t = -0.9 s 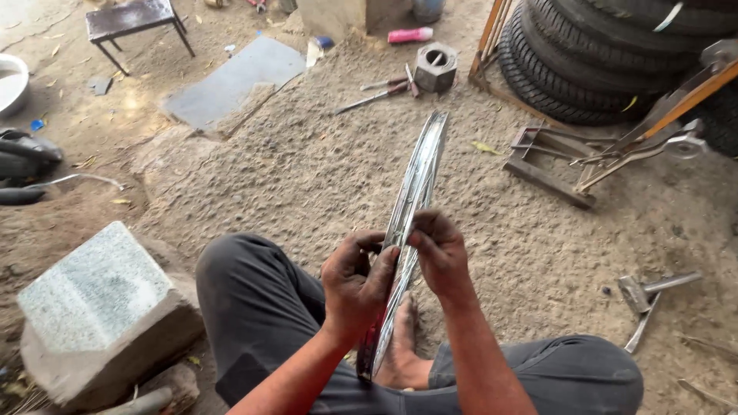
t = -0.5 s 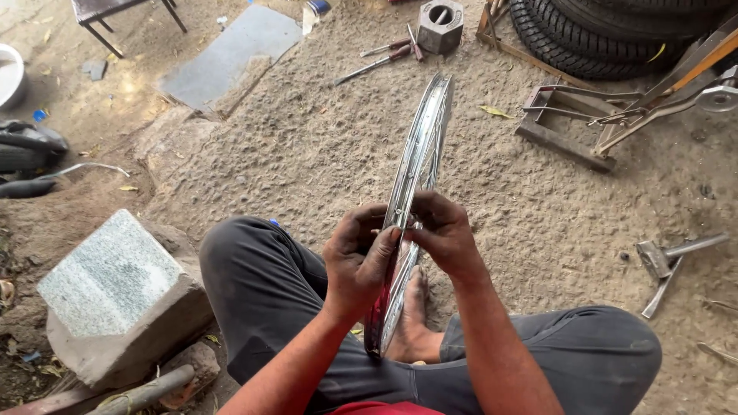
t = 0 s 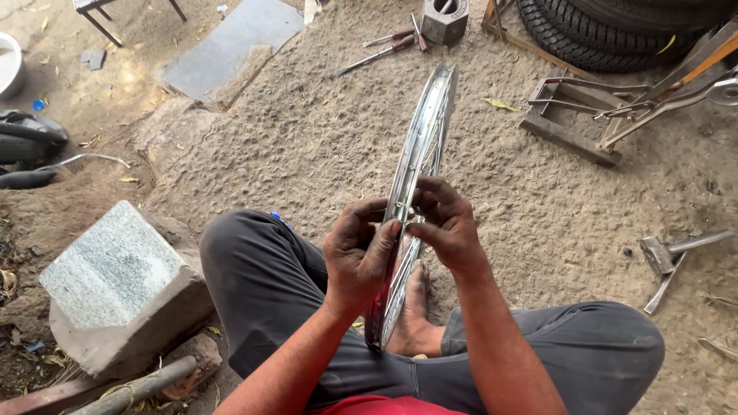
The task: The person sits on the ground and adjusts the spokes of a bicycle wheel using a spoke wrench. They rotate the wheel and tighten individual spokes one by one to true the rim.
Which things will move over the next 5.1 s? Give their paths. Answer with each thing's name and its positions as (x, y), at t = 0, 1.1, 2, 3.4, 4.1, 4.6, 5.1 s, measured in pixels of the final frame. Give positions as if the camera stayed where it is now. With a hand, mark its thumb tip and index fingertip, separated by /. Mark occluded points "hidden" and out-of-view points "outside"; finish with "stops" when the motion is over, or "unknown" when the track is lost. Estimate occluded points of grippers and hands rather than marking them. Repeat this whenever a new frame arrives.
small round metal spoke wrench: (413, 217) (413, 223) hidden (418, 204) (416, 212) (414, 207) (408, 202)
left hand: (395, 224)/(390, 200) (395, 227)/(382, 205) (395, 224)/(391, 197) (404, 207)/(405, 195) (404, 208)/(404, 194) (400, 208)/(400, 196) (400, 207)/(398, 189)
right hand: (417, 223)/(415, 194) (407, 231)/(415, 190) (423, 195)/(427, 183) (427, 205)/(426, 189) (416, 221)/(419, 190) (421, 214)/(414, 197) (424, 194)/(414, 198)

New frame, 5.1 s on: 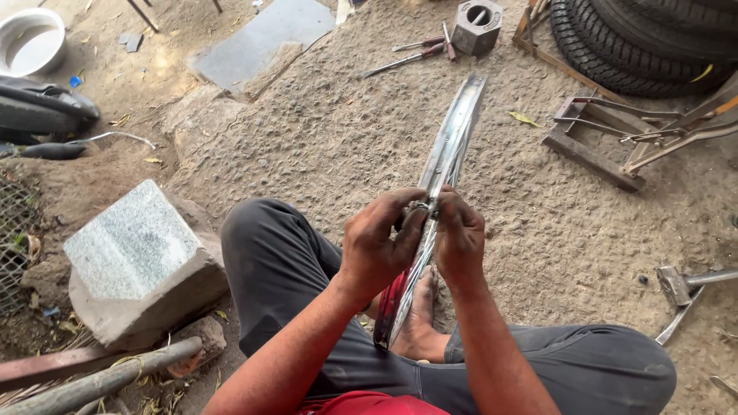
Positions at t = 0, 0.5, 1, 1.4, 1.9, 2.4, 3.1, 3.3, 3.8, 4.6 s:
small round metal spoke wrench: (429, 206) (443, 211) (444, 206) (444, 205) (462, 189) stops
right hand: (445, 200)/(435, 203) (456, 201)/(448, 192) (446, 207)/(440, 191) (447, 211)/(443, 199) (472, 196)/(468, 181) (473, 196)/(468, 183) (477, 194)/(471, 184) (474, 195)/(469, 184) (469, 196)/(463, 186) (476, 196)/(469, 189)

